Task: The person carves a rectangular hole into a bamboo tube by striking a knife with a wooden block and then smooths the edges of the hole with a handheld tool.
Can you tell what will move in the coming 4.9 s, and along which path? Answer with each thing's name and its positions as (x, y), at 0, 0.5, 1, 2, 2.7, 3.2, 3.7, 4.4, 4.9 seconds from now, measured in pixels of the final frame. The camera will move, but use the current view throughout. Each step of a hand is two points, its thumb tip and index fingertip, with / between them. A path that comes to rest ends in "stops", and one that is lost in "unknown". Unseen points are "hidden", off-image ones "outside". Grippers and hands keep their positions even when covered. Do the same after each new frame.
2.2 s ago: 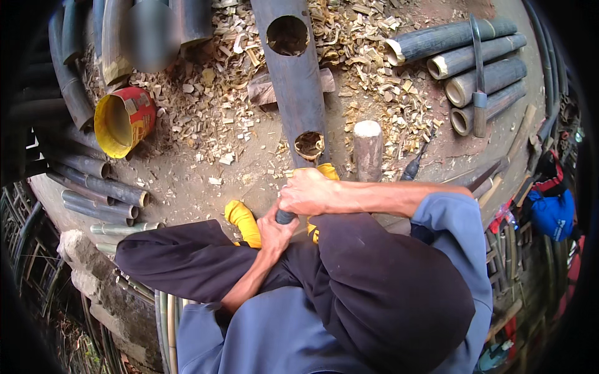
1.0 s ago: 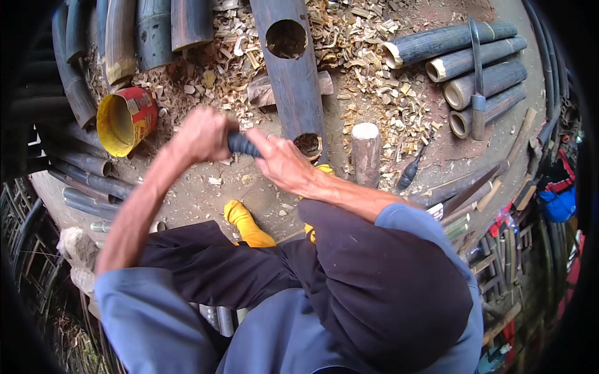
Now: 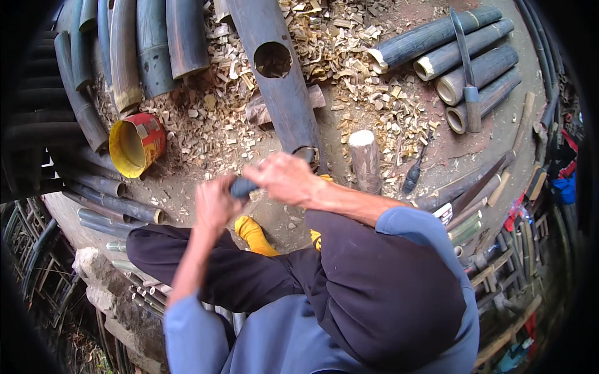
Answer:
curved carving knife with black wrapped handle: (246, 185) (260, 167) (346, 181) (332, 158) (347, 181) (348, 164) (343, 171) (243, 165) (250, 184)
left hand: (238, 181)/(235, 177) (256, 194)/(242, 174) (343, 171)/(342, 172) (322, 150)/(339, 147) (332, 168)/(340, 178) (335, 156)/(349, 155) (347, 217)/(339, 178) (228, 174)/(228, 164) (242, 197)/(240, 187)
right hand: (273, 174)/(258, 167) (320, 178)/(343, 127) (349, 193)/(352, 171) (363, 159)/(359, 149) (356, 192)/(352, 179) (371, 162)/(363, 154) (333, 206)/(337, 180) (257, 175)/(255, 160) (270, 189)/(262, 176)

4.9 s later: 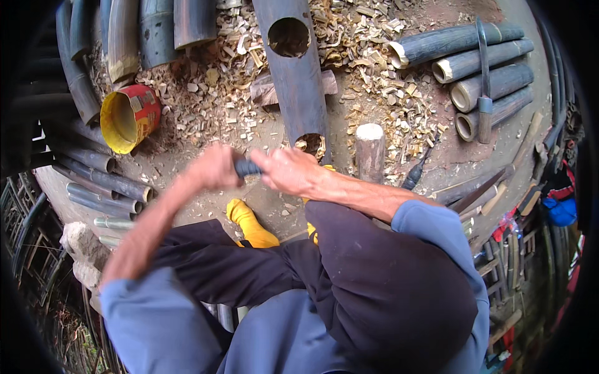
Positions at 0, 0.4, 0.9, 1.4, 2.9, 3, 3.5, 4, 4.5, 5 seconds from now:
curved carving knife with black wrapped handle: (249, 167) (297, 186) (354, 156) (333, 185) (358, 163) (343, 114) (272, 189) (283, 121) (393, 133) (415, 128)
left hand: (239, 180)/(237, 169) (310, 212)/(301, 198) (346, 145)/(366, 141) (331, 167)/(335, 180) (367, 204)/(361, 163) (338, 188)/(328, 151) (277, 196)/(272, 184) (244, 118)/(247, 108) (317, 202)/(316, 171) (254, 123)/(257, 110)
right hand: (269, 174)/(263, 160) (332, 203)/(325, 168) (385, 147)/(357, 139) (342, 207)/(335, 173) (368, 182)/(354, 159) (355, 179)/(360, 143) (284, 184)/(271, 178) (276, 142)/(270, 112) (369, 147)/(379, 129) (411, 154)/(430, 147)

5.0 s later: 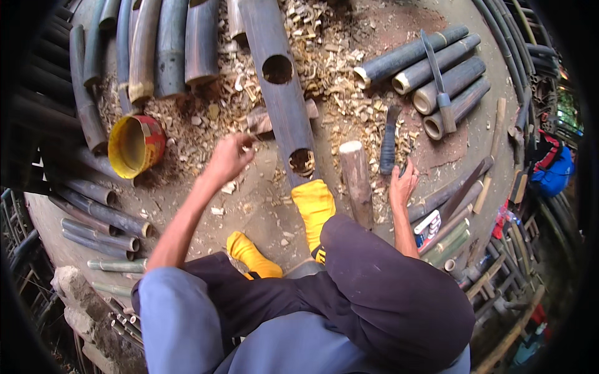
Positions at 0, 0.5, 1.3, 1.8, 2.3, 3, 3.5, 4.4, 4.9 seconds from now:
black-handled chisel knife: (406, 172) (407, 172) (387, 286) (275, 202) (265, 173) (265, 167) (259, 171) (281, 171) (274, 169)
wooden mallet block: (357, 183) (357, 183) (357, 183) (358, 170) (358, 170) (359, 192) (358, 192) (422, 140) (276, 139)
left hand: (252, 151)/(253, 141) (241, 111)/(243, 99) (371, 213)/(383, 196) (264, 142)/(253, 136) (258, 131)/(244, 130) (250, 130)/(240, 125) (248, 129)/(237, 131) (291, 130)/(280, 129) (294, 132)/(282, 125)
right hand: (394, 168)/(409, 157) (398, 179)/(406, 173) (406, 241)/(419, 185) (349, 191)/(373, 168) (351, 193)/(377, 165) (354, 219)/(374, 187) (355, 219)/(374, 187) (368, 161)/(375, 115) (334, 154)/(283, 121)

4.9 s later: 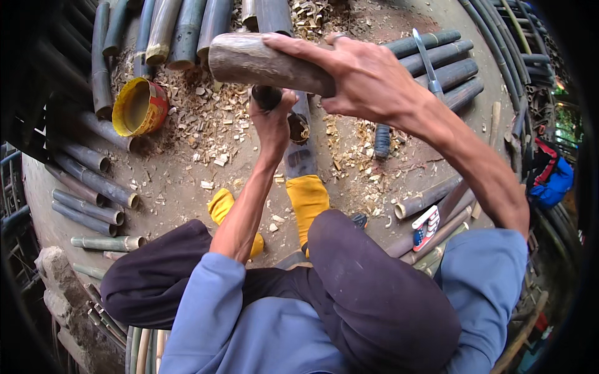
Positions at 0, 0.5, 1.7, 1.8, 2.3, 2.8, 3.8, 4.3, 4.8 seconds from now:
black-handled chisel knife: (271, 99) (273, 151) (254, 127) (269, 106) (352, 128) (351, 113) (358, 133) (346, 136) (338, 135)
wooden mallet block: (276, 65) (385, 127) (376, 116) (393, 141) (383, 195) (400, 180) (427, 161) (413, 175) (419, 166)
left hand: (291, 93)/(281, 86) (286, 159)/(281, 142) (270, 119)/(258, 109) (293, 113)/(278, 91) (355, 131)/(361, 111) (351, 112)/(352, 98) (364, 142)/(370, 118) (351, 140)/(356, 120) (345, 136)/(348, 119)
right hand: (327, 91)/(284, 39) (384, 158)/(411, 98) (372, 162)/(406, 100) (378, 169)/(414, 120) (374, 217)/(401, 181) (387, 198)/(421, 161) (410, 181)/(453, 147) (398, 194)/(438, 160) (402, 189)/(444, 156)

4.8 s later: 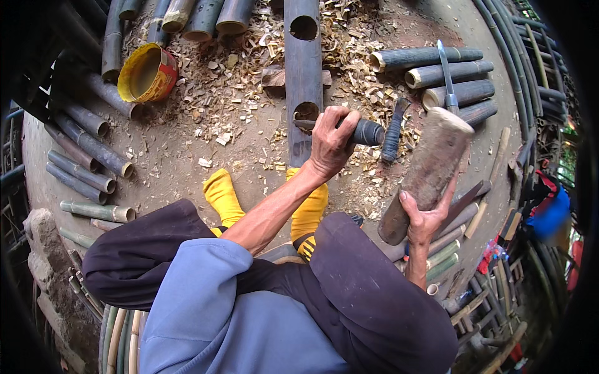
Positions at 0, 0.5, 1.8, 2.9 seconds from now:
black-handled chisel knife: (346, 130) (336, 135) (419, 172) (419, 172)
wooden mallet block: (428, 174) (407, 160) (366, 197) (366, 197)
left hand: (355, 132)/(361, 114) (340, 138)/(345, 121) (262, 15)/(268, 21) (272, 3)/outside
right hand: (406, 195)/(453, 168) (360, 204)/(407, 148) (414, 170)/(428, 162) (353, 158)/(353, 147)

